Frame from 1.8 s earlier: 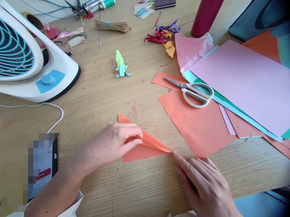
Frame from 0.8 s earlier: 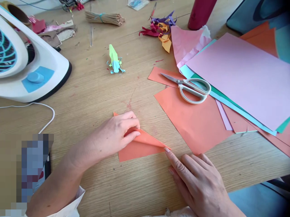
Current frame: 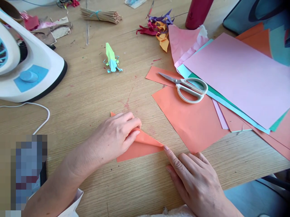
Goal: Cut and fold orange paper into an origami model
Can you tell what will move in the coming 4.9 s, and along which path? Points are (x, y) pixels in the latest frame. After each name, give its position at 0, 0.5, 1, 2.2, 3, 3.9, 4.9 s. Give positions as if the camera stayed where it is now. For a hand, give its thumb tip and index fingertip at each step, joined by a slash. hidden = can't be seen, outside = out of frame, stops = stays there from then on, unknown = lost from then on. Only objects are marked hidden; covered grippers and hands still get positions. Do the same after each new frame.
folded orange paper triangle: (136, 145) (130, 140) (131, 138) (131, 137) (130, 137) (130, 138) (108, 158)
left hand: (135, 131)/(135, 133) (157, 143)/(155, 145) (162, 143)/(155, 147) (163, 141)/(155, 146) (162, 141)/(155, 145) (163, 143)/(158, 143) (147, 142)/(145, 148)
right hand: (172, 163)/(165, 148) (171, 166)/(166, 147) (173, 166)/(165, 149) (171, 168)/(165, 150) (169, 167)/(165, 149) (179, 167)/(170, 154) (152, 141)/(154, 142)

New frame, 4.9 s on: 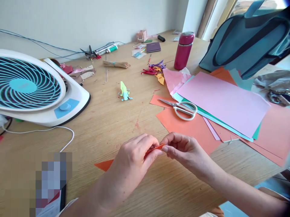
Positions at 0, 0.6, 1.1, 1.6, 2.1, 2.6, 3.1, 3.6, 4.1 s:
folded orange paper triangle: (131, 162) (151, 168) (147, 175) (147, 178) (148, 174) (147, 174) (147, 174) (149, 165) (149, 160)
left hand: (158, 150)/(157, 153) (158, 147)/(157, 150) (153, 140)/(157, 145) (152, 141)/(156, 146) (153, 141)/(155, 148) (153, 142)/(156, 149) (154, 142)/(158, 148) (159, 150)/(155, 149) (148, 144)/(148, 150)
right hand: (161, 147)/(162, 150) (160, 142)/(162, 145) (155, 147)/(159, 148) (154, 148)/(159, 149) (158, 141)/(161, 142) (158, 143)/(163, 143) (159, 142)/(165, 145) (162, 137)/(168, 141) (164, 135)/(169, 140)

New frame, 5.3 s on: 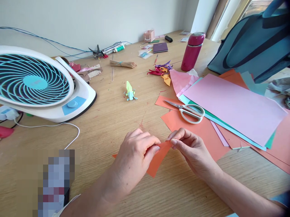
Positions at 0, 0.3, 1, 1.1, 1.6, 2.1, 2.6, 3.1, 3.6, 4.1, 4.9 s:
folded orange paper triangle: (153, 162) (153, 160) (156, 163) (157, 163) (158, 163) (158, 165) (158, 166) (157, 165) (163, 152) (164, 146) (166, 145)
left hand: (156, 145)/(160, 150) (154, 146)/(157, 150) (161, 144)/(162, 148) (163, 144)/(163, 148) (164, 144)/(165, 149) (164, 147)/(164, 151) (164, 148)/(164, 151) (164, 146)/(164, 147) (163, 144)/(159, 142) (157, 136)/(154, 142) (157, 137)/(153, 142)
right hand: (171, 140)/(176, 145) (169, 140)/(173, 144) (173, 136)/(176, 140) (173, 136)/(176, 137) (167, 141)/(171, 135) (171, 137)/(171, 129) (176, 132)/(175, 124) (171, 141)/(171, 134) (178, 133)/(176, 136) (181, 130)/(180, 134) (183, 130)/(181, 134)

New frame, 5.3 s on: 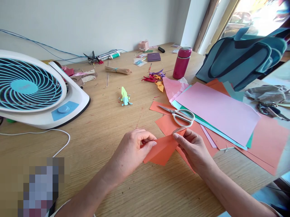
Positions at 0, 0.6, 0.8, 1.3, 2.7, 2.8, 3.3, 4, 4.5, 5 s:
folded orange paper triangle: (161, 149) (162, 150) (163, 150) (159, 154) (157, 173) (153, 169) (150, 166) stops
left hand: (153, 141)/(157, 145) (154, 143)/(156, 148) (153, 143)/(155, 149) (152, 145)/(154, 152) (159, 159)/(163, 167) (166, 169)/(171, 167) (174, 199)/(175, 171) (177, 207)/(174, 172) (177, 205)/(174, 172) (177, 208)/(174, 172)
right hand: (174, 134)/(172, 136) (172, 136)/(167, 139) (174, 134)/(171, 139) (192, 124)/(186, 128) (196, 192)/(179, 175) (196, 192)/(179, 175) (189, 186)/(175, 172) (189, 187)/(176, 174) (188, 194)/(172, 172) (188, 191)/(172, 170)

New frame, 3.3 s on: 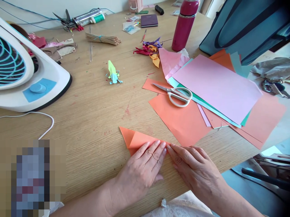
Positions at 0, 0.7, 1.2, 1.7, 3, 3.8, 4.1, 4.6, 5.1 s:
left hand: (164, 173)/(166, 150) (166, 178)/(165, 150) (166, 177)/(165, 150) (166, 179)/(165, 150) (165, 179)/(164, 148) (166, 180)/(163, 149) (165, 181)/(162, 149) (162, 181)/(159, 149) (162, 181)/(159, 149)
right hand: (179, 162)/(166, 151) (178, 162)/(167, 152) (177, 168)/(163, 150) (177, 166)/(163, 148) (176, 167)/(163, 150) (173, 168)/(164, 156) (174, 169)/(163, 152) (174, 167)/(164, 153) (166, 163)/(157, 148)

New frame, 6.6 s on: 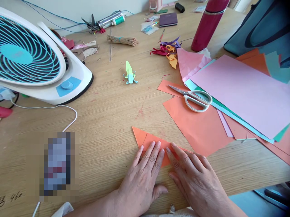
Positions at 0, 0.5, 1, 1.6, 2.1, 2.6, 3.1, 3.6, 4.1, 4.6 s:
folded orange paper triangle: (153, 146) (154, 148) (153, 150) (155, 150) (161, 139) (174, 133) (173, 132) (172, 126) (157, 135) (157, 138)
left hand: (170, 187)/(163, 152) (165, 185)/(155, 151) (157, 179)/(144, 149) (146, 164)/(145, 148) (151, 141)/(147, 127) (172, 127)/(161, 129) (167, 121)/(159, 130) (164, 119)/(159, 126) (152, 123)/(146, 127) (152, 124)/(150, 127)
right hand: (173, 168)/(168, 151) (172, 168)/(168, 151) (174, 168)/(169, 152) (171, 152)/(174, 152) (176, 154)/(180, 158) (166, 131)/(169, 133) (164, 131)/(177, 136) (161, 131)/(167, 134) (179, 145)/(173, 141) (168, 150)/(160, 145)

